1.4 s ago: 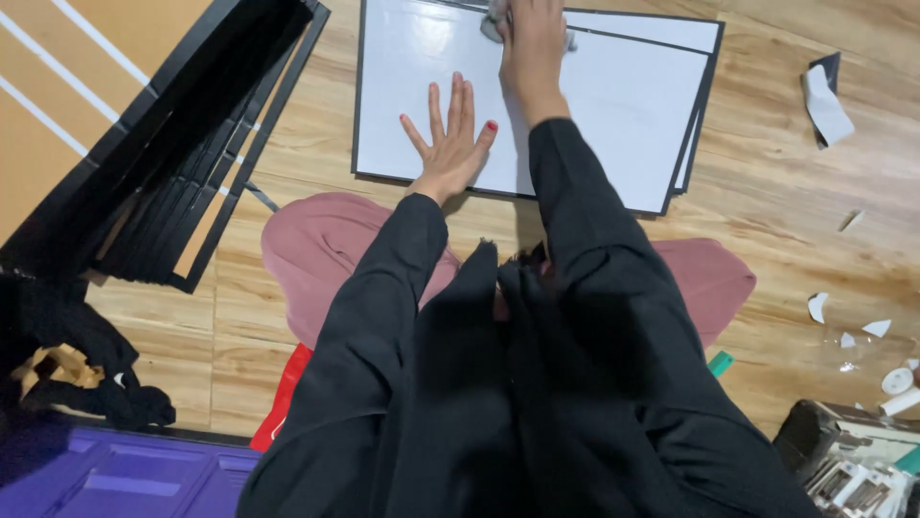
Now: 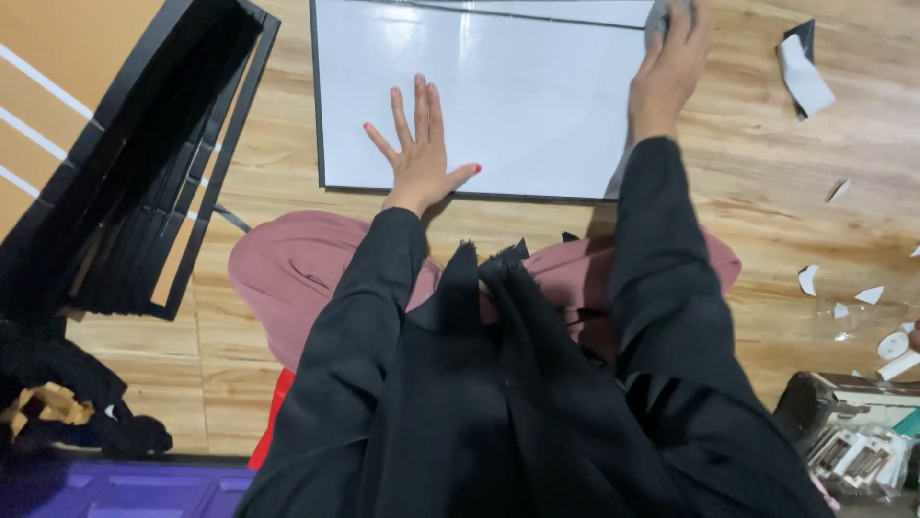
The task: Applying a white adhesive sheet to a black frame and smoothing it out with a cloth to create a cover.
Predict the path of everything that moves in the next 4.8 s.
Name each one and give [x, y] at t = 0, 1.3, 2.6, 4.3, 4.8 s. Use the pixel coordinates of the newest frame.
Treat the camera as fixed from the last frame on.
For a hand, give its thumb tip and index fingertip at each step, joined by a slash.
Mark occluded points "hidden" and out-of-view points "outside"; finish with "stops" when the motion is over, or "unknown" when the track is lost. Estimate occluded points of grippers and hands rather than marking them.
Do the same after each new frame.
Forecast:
grey cloth: [661, 20] [708, 194] stops
white-covered black-edged board: [482, 101] [488, 99] [503, 111] hidden hidden
black-edged cardboard panel with white stripes: [50, 108] [50, 108] [147, 139] [502, 92] [502, 92]
white adhesive sheet: hidden hidden hidden outside [555, 118]
left hand: [478, 164]/[430, 84] [332, 95]/[287, 98] [313, 135]/[298, 79] outside [376, 140]/[384, 117]
right hand: [660, 34]/[672, 1] [757, 157]/[762, 147] [673, 142]/[669, 128] [737, 106]/[724, 107] [670, 119]/[666, 112]

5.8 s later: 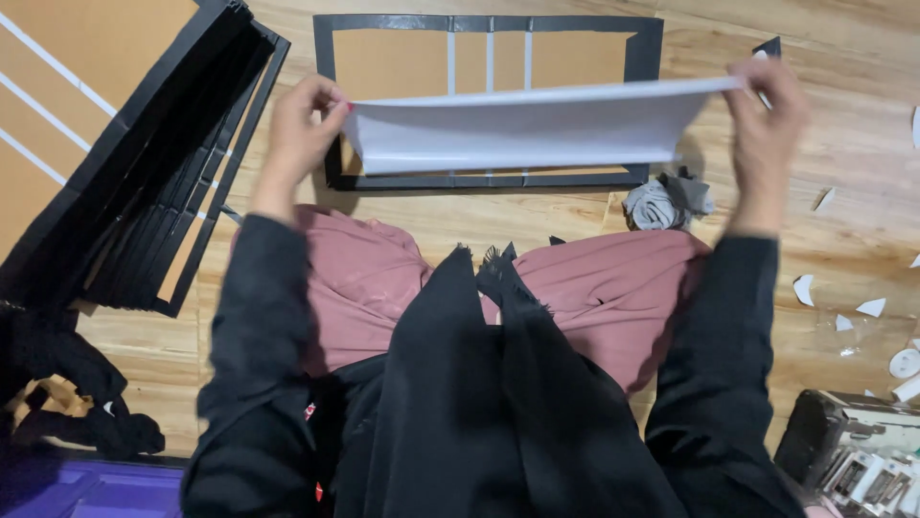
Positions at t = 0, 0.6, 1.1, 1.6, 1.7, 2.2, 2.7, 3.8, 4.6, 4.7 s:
white adhesive sheet: [520, 127] [484, 101] [482, 85] [488, 89] [490, 89] [488, 85] [488, 86] [489, 98] [490, 116] [493, 115]
left hand: [344, 105]/[344, 104] [312, 50]/[317, 52] [320, 37]/[321, 49] [323, 38]/[322, 48] [322, 41]/[322, 49] [324, 33]/[323, 45] [324, 37]/[323, 46] [456, 191]/[455, 147] [444, 144]/[424, 172] [487, 105]/[479, 78]
right hand: [725, 74]/[729, 77] [651, 41]/[653, 50] [649, 32]/[655, 53] [653, 33]/[658, 48] [654, 34]/[660, 48] [650, 33]/[659, 51] [650, 33]/[657, 45] [525, 193]/[535, 151] [557, 160]/[564, 162] [530, 110]/[539, 69]

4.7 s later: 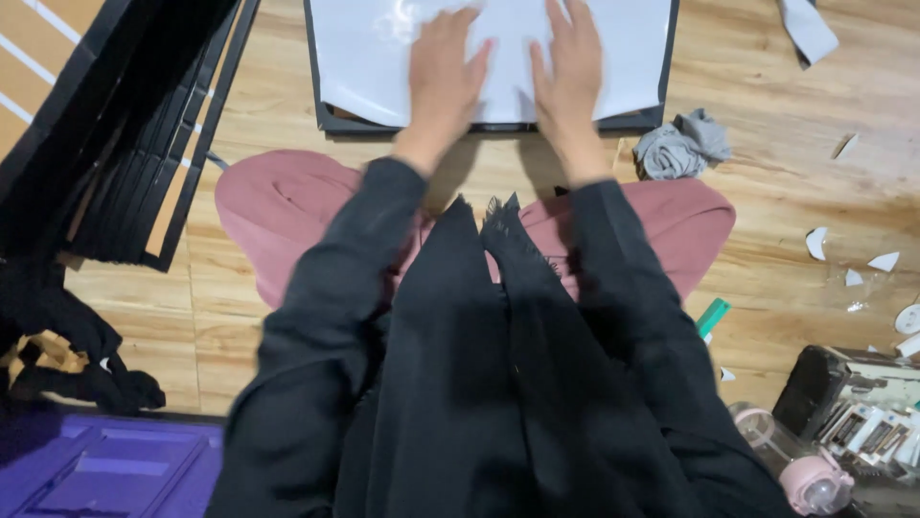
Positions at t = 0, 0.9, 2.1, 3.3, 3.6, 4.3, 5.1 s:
grey cloth: [681, 145] [681, 145] [681, 145] [600, 84] [439, 54] [515, 38] outside
left hand: [489, 38]/[480, 8] [451, 14]/outside [477, 53]/[474, 0] [346, 111]/[313, 60] [344, 109]/[314, 61] [346, 113]/[314, 66] [330, 110]/[308, 58]
right hand: [536, 44]/outside [562, 23]/outside [489, 38]/outside [583, 96]/[612, 35] [404, 106]/[407, 68] [493, 81]/[504, 50] outside

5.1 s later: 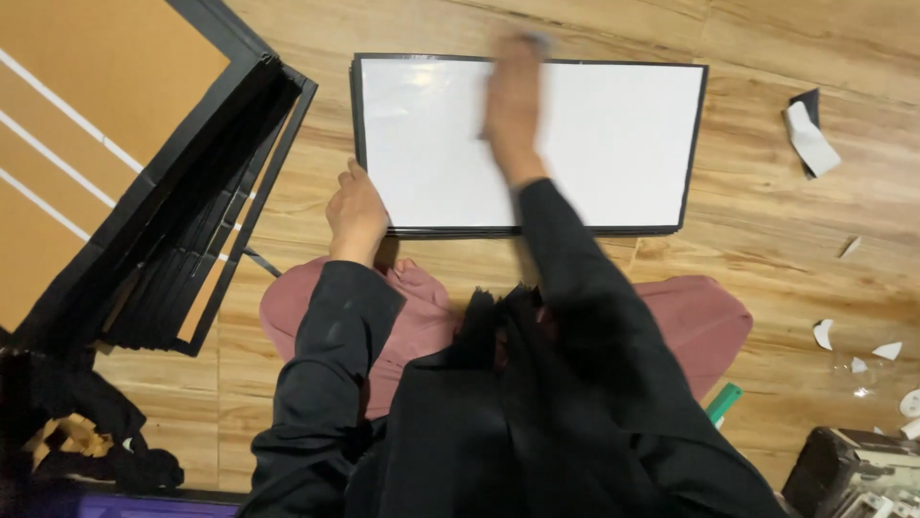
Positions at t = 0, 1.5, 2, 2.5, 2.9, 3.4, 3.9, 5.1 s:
grey cloth: [529, 49] [608, 226] [394, 132] [378, 220] [459, 266] [606, 198] [703, 216] [501, 211]
left hand: [366, 208]/[347, 159] [361, 189]/[349, 142] [365, 198]/[361, 150] [353, 206]/[363, 152] [357, 151]/[333, 125] [441, 172]/[407, 130] [453, 188]/[409, 137] [502, 187]/[459, 117]
right hand: [497, 78]/[509, 47] [610, 199]/[641, 168] [385, 119]/[386, 70] [387, 262]/[367, 231] [457, 245]/[448, 216] [585, 202]/[600, 173] [723, 207]/[759, 195] [480, 211]/[482, 165]

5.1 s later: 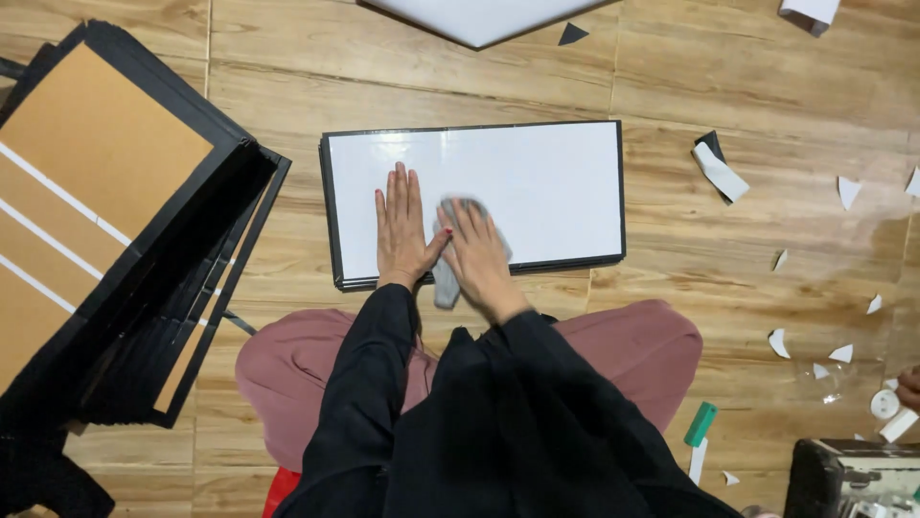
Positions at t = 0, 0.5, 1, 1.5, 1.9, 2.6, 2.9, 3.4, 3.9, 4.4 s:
grey cloth: [457, 248] [490, 246] [491, 156] [512, 196] [579, 192] [608, 206] [651, 277] [639, 244] [498, 163] [490, 220]
left hand: [456, 227]/[413, 172] [451, 226]/[409, 176] [452, 217]/[410, 172] [454, 217]/[412, 173] [447, 209]/[409, 168] [444, 208]/[409, 170] [385, 203]/[336, 185] [409, 213]/[387, 178] [465, 232]/[449, 189] [457, 228]/[443, 186]
right hand: [441, 251]/[437, 210] [479, 243]/[486, 206] [480, 143]/[490, 108] [507, 191]/[517, 154] [579, 184]/[606, 158] [615, 198]/[642, 172] [665, 285]/[667, 247] [673, 244]/[673, 228] [528, 140]/[524, 132] [502, 193]/[508, 199]

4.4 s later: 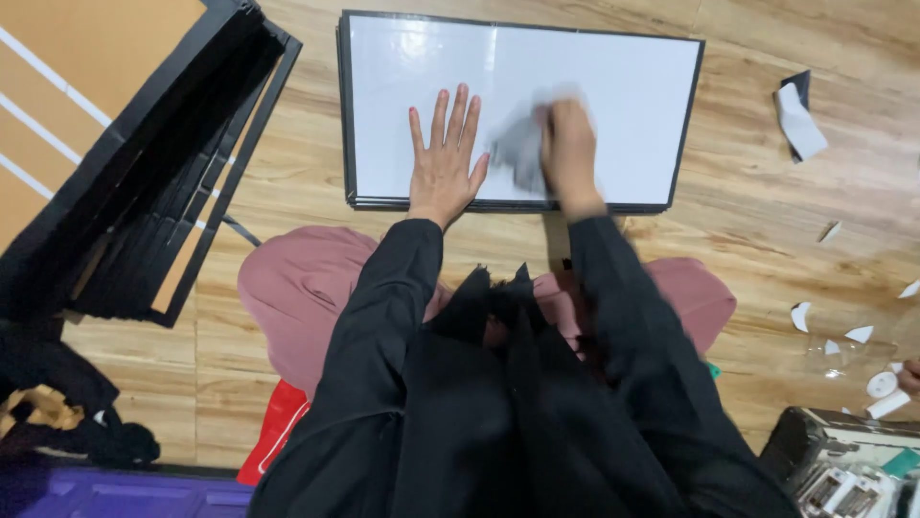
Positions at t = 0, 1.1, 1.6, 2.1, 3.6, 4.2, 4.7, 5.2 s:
grey cloth: [526, 147] [477, 222] [546, 71] [646, 219] [772, 247] stops
black-edged cardboard panel with white stripes: [72, 108] [72, 108] [72, 108] [72, 108] [504, 118] [534, 101] [538, 106] [548, 121]
white adhesive sheet: outside outside outside outside outside outside outside [638, 20]
left hand: [488, 151]/[478, 97] [495, 182]/[443, 89] [508, 172]/[458, 91] [464, 115]/[419, 64] [359, 132]/[323, 103] outside unknown
right hand: [544, 115]/[550, 123] [483, 199]/[473, 184] [579, 40]/[579, 26] [682, 223]/[677, 186] [685, 214]/[734, 182] [652, 143]/[702, 106] [670, 133]/[697, 102] [735, 132]/[829, 120]

